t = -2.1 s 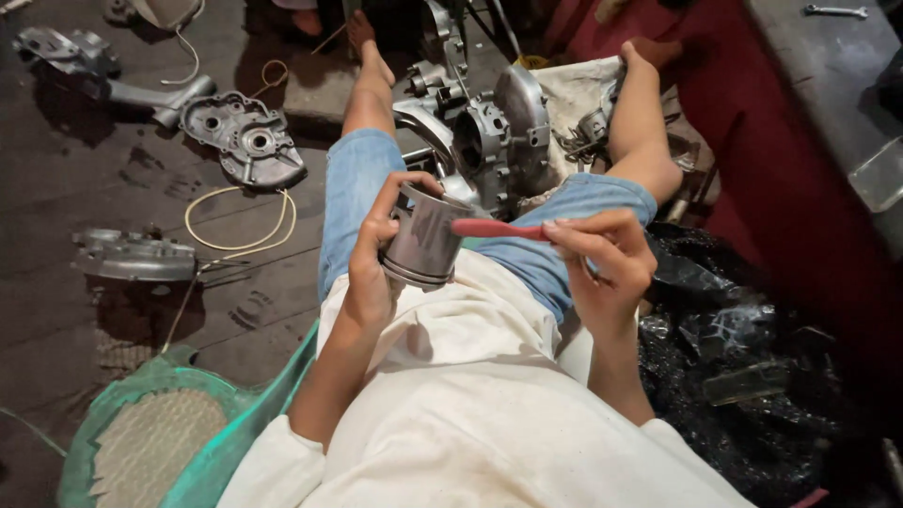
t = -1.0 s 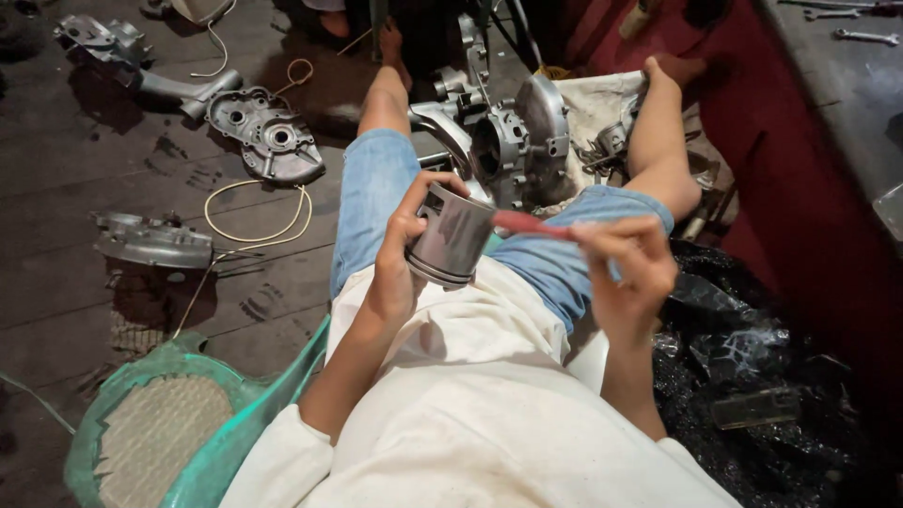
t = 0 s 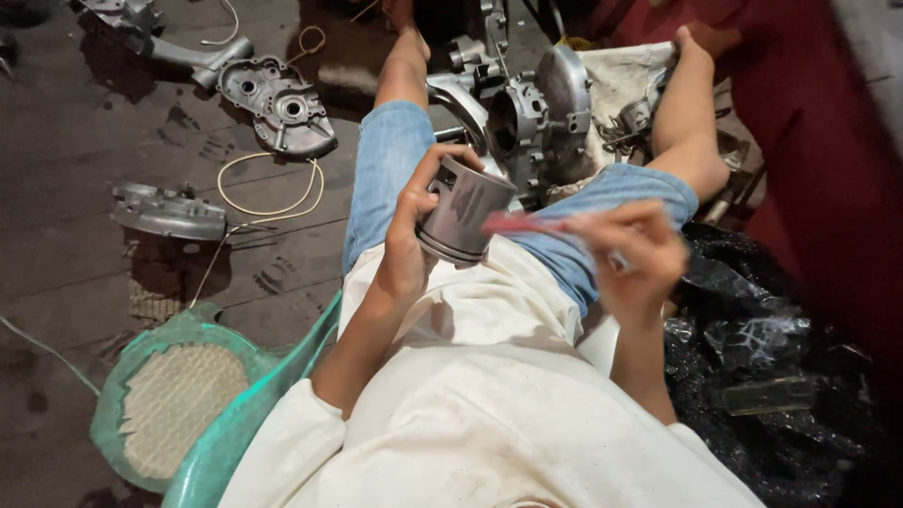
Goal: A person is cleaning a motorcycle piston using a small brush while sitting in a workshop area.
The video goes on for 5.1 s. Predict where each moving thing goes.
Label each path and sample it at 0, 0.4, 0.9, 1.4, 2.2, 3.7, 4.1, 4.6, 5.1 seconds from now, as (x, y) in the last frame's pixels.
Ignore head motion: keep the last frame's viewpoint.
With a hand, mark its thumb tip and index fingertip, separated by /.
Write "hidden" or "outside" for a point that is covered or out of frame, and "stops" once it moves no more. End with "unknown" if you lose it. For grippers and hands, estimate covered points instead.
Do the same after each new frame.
silver metal piston: (464, 212) (467, 209) (468, 209) (468, 212) (485, 220) (463, 210) (464, 212) (457, 210) (467, 217)
small red brush: (547, 226) (548, 223) (573, 209) (528, 250) (537, 257) (566, 212) (524, 253) (562, 199) (571, 181)
left hand: (443, 207)/(483, 162) (444, 199)/(482, 160) (446, 198)/(482, 160) (444, 199)/(480, 159) (460, 213)/(499, 172) (436, 199)/(470, 159) (436, 204)/(471, 158) (434, 206)/(468, 161) (447, 213)/(484, 166)
right hand: (574, 226)/(568, 233) (577, 223)/(571, 227) (584, 220)/(577, 219) (561, 236)/(556, 234) (563, 246)/(561, 247) (580, 218)/(569, 224) (557, 235)/(547, 239) (580, 204)/(568, 205) (602, 190)/(595, 183)

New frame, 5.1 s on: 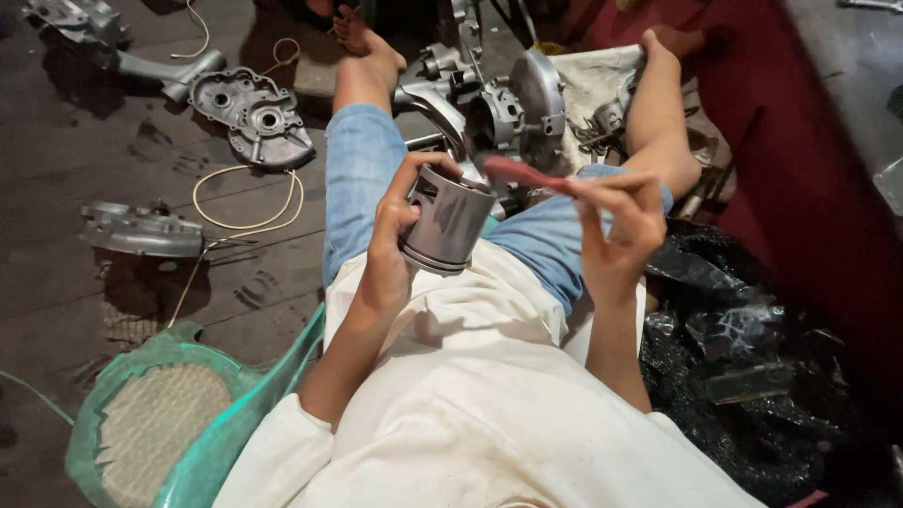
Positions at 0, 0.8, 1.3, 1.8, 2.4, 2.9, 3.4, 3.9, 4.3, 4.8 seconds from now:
silver metal piston: (447, 220) (446, 214) (431, 211) (439, 205) (445, 205) (442, 210) (438, 207) (441, 212) (434, 211) (461, 226)
small red brush: (549, 181) (510, 242) (540, 197) (501, 230) (505, 238) (549, 199) (495, 232) (483, 250) (521, 214) (506, 259)
left hand: (427, 217)/(462, 169) (423, 211)/(454, 163) (408, 206)/(439, 158) (413, 200)/(444, 155) (422, 198)/(455, 150) (420, 202)/(451, 154) (412, 197)/(444, 151) (413, 206)/(446, 155) (410, 211)/(442, 160) (444, 220)/(480, 176)
right hand: (579, 188)/(573, 182) (548, 221)/(539, 224) (552, 207)/(545, 205) (525, 227)/(517, 222) (523, 234)/(521, 228) (559, 209)/(556, 202) (519, 226)/(511, 225) (527, 228)/(514, 231) (544, 223)/(525, 224) (565, 253)/(537, 250)

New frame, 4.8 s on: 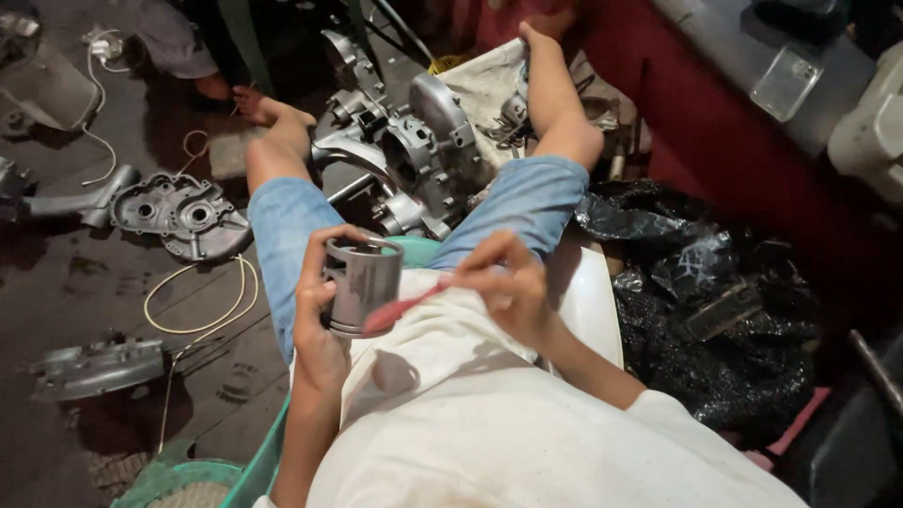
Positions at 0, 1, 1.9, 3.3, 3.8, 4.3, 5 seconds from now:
small red brush: (419, 299) (404, 315) (430, 242) (433, 244) (418, 280) (415, 293) (441, 240)
left hand: (338, 289)/(366, 233) (334, 287)/(353, 236) (318, 276)/(337, 232) (338, 273)/(359, 230) (344, 272)/(360, 230) (343, 291)/(366, 234) (339, 284)/(361, 234)
right hand: (471, 276)/(447, 281) (454, 278)/(432, 289) (461, 232)/(442, 253) (471, 232)/(448, 249) (460, 248)/(438, 266) (477, 248)/(445, 267) (482, 239)/(449, 251)

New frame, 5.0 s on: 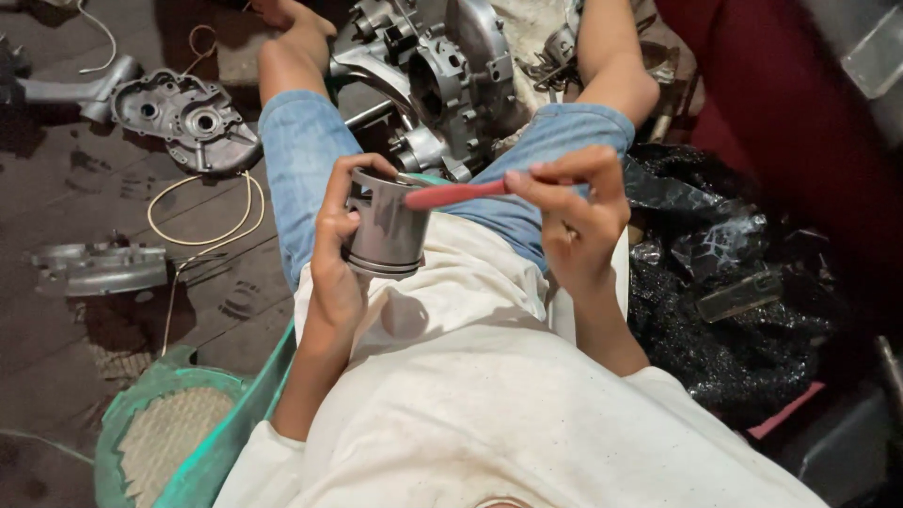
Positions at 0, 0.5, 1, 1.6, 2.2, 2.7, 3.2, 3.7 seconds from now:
small red brush: (484, 189) (470, 188) (460, 229) (481, 184) (476, 185) (457, 227) (438, 253) (468, 206)
left hand: (362, 226)/(390, 170) (348, 224)/(375, 168) (353, 221)/(378, 167) (351, 225)/(379, 168) (352, 212)/(373, 160) (354, 213)/(378, 161) (344, 215)/(369, 167) (343, 214)/(373, 177)
right hand: (532, 194)/(490, 203) (519, 186)/(479, 199) (502, 208)/(478, 219) (513, 177)/(487, 185) (515, 225)/(487, 194) (491, 202)/(476, 214) (483, 211)/(470, 228) (504, 187)/(491, 195)

